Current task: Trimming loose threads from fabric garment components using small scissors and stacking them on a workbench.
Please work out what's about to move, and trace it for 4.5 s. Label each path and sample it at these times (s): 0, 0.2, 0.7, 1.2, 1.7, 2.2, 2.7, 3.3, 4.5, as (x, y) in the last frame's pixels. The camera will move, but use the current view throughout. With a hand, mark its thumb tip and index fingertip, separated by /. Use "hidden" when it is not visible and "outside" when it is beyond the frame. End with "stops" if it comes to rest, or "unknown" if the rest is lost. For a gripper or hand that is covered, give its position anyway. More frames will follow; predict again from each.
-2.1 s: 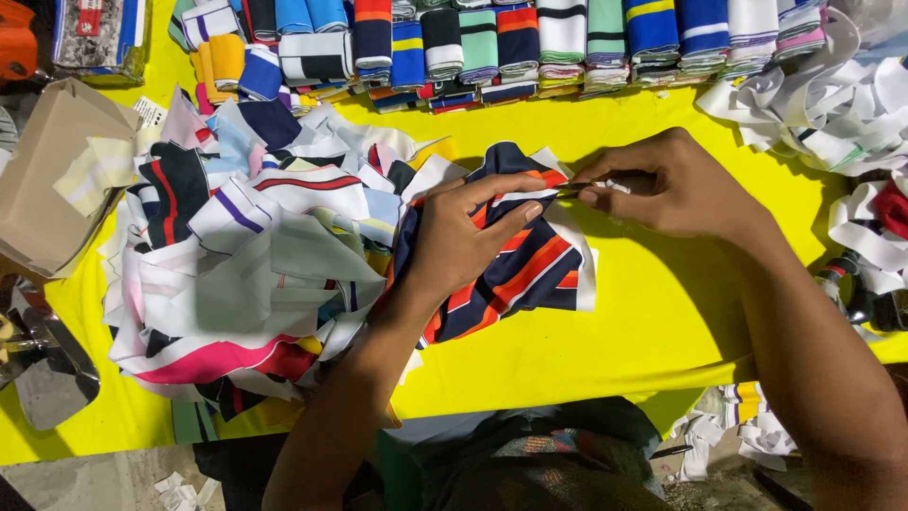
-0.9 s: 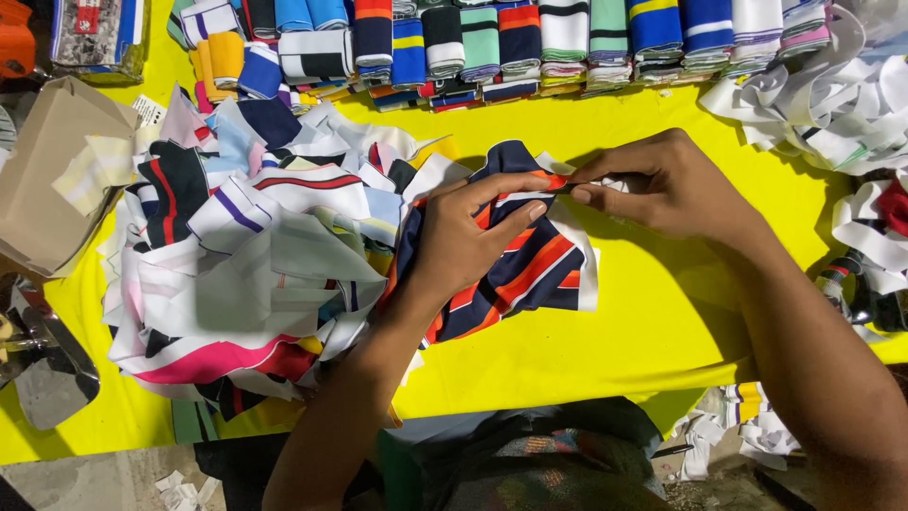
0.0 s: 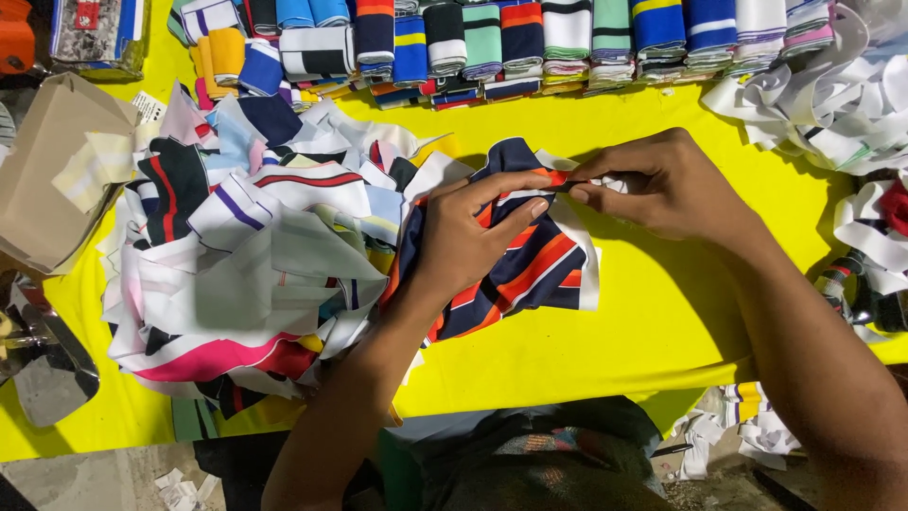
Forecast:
right hand: (573, 192)/(565, 185) (575, 190)/(566, 185) (575, 194)/(568, 186) (568, 196)/(563, 190) (563, 196)/(556, 185) (563, 198)/(558, 187) (560, 199)/(553, 188) (560, 200)/(553, 188) (555, 203)/(550, 193)

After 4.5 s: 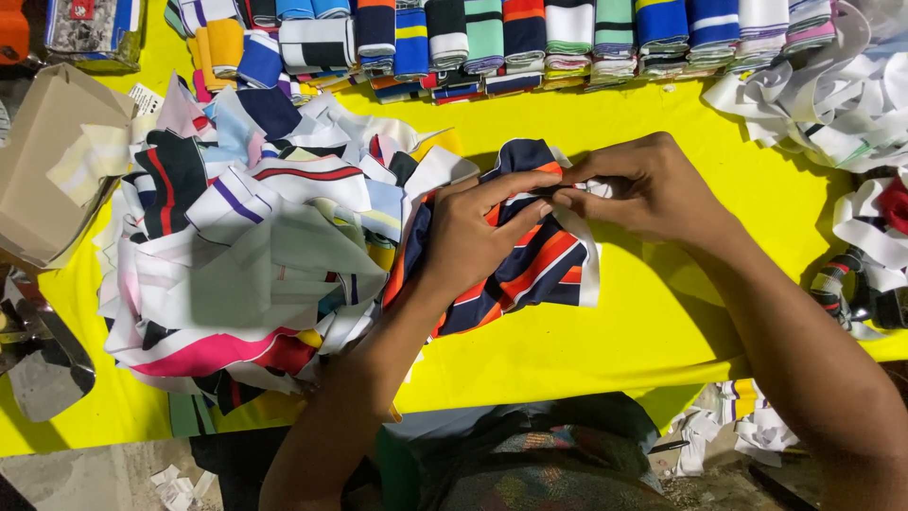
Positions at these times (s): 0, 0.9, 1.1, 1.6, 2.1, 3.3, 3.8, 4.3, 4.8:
small black thread snips: (567, 187) (662, 137) (655, 150) (622, 147) (627, 145) (575, 188) stops
left hand: (548, 202)/(561, 176) (535, 205)/(527, 178) (530, 203)/(502, 205) (499, 188)/(545, 194) (527, 207)/(551, 206) (538, 198)/(544, 174) stops
right hand: (556, 199)/(551, 189) (615, 173)/(627, 160) (616, 185)/(629, 178) (588, 167)/(593, 160) (588, 169)/(593, 162) (575, 201)/(555, 183) (564, 197)/(541, 184) stops

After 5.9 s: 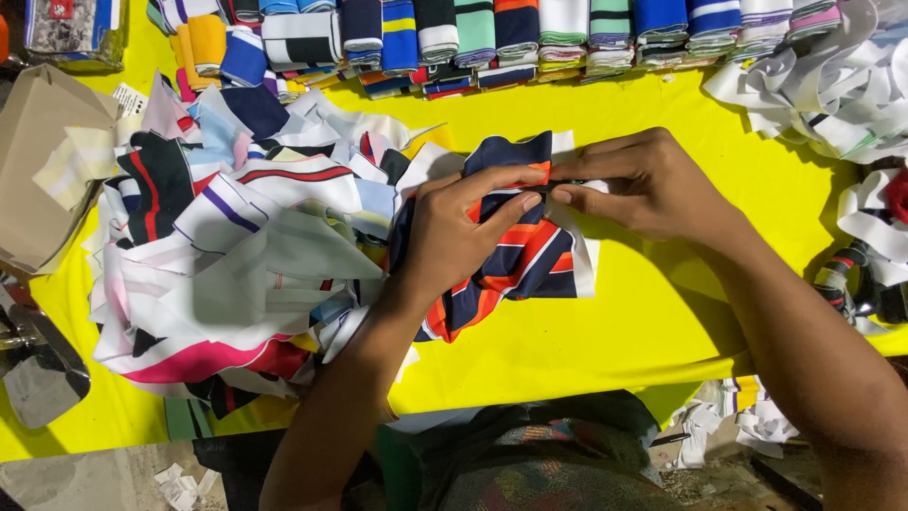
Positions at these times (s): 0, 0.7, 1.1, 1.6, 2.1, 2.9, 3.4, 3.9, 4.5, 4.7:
small black thread snips: (562, 185) (561, 186) (559, 187) (560, 188) (558, 191) (554, 193) (550, 195) stops
right hand: (553, 192)/(529, 174) (549, 193)/(527, 172) (548, 196)/(525, 173) (549, 196)/(527, 174) (549, 200)/(529, 178) (544, 203)/(524, 178) stops

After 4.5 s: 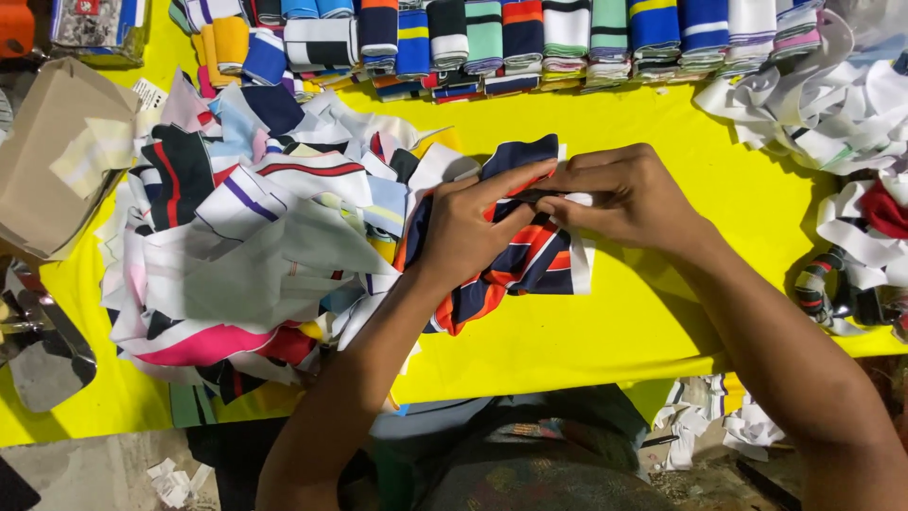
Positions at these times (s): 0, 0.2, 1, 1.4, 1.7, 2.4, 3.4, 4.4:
small black thread snips: (552, 197) (551, 198) (545, 202) (547, 204) (546, 201) (543, 203) (544, 207) (661, 138)
left hand: (533, 200)/(555, 163) (532, 202)/(555, 164) (536, 202)/(559, 162) (539, 200)/(557, 161) (538, 202)/(557, 166) (534, 201)/(554, 164) (529, 204)/(555, 171) (520, 204)/(522, 177)
right hand: (545, 207)/(527, 189) (543, 206)/(524, 188) (537, 209)/(519, 191) (540, 208)/(522, 192) (536, 212)/(520, 194) (533, 214)/(518, 196) (536, 214)/(519, 195) (616, 170)/(620, 167)

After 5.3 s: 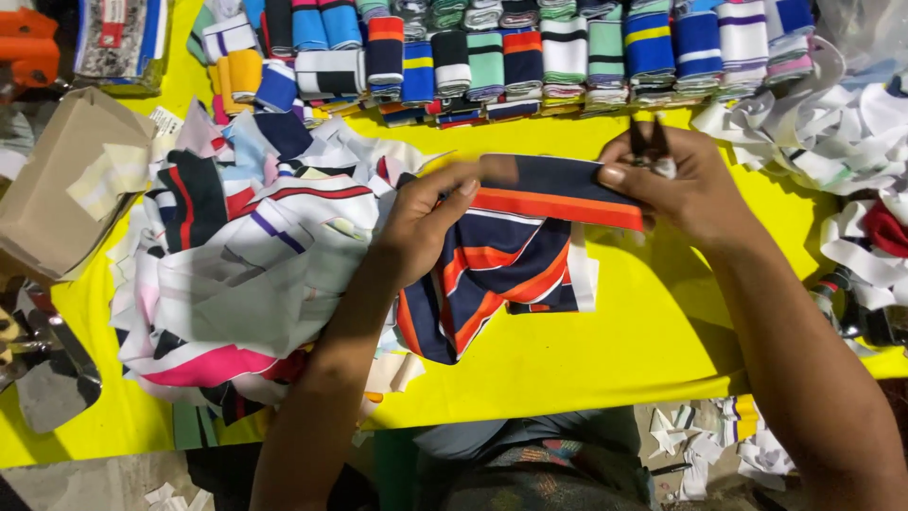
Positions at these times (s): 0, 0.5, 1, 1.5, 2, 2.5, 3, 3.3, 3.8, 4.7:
navy and orange striped fabric: (494, 250) (494, 243) (491, 259) (497, 275) (491, 273) (494, 272) stops
small black thread snips: (651, 152) (741, 100) (630, 166) (564, 208) (556, 221) (547, 211) stops
left hand: (473, 187)/(490, 163) (478, 198)/(475, 186) (493, 202)/(504, 192) (518, 228)/(514, 208) (509, 215)/(509, 203) (517, 216)/(513, 193) (523, 218)/(523, 204) (522, 220)/(521, 199) (526, 225)/(532, 202) (529, 226)/(537, 203)
right hand: (602, 176)/(601, 170) (674, 124)/(673, 99) (606, 169)/(594, 132) (573, 227)/(552, 201) (571, 214)/(534, 218) (571, 215)/(544, 208) (564, 217)/(544, 206) (564, 214)/(547, 203) (555, 226)/(538, 210) (550, 223)/(534, 212)

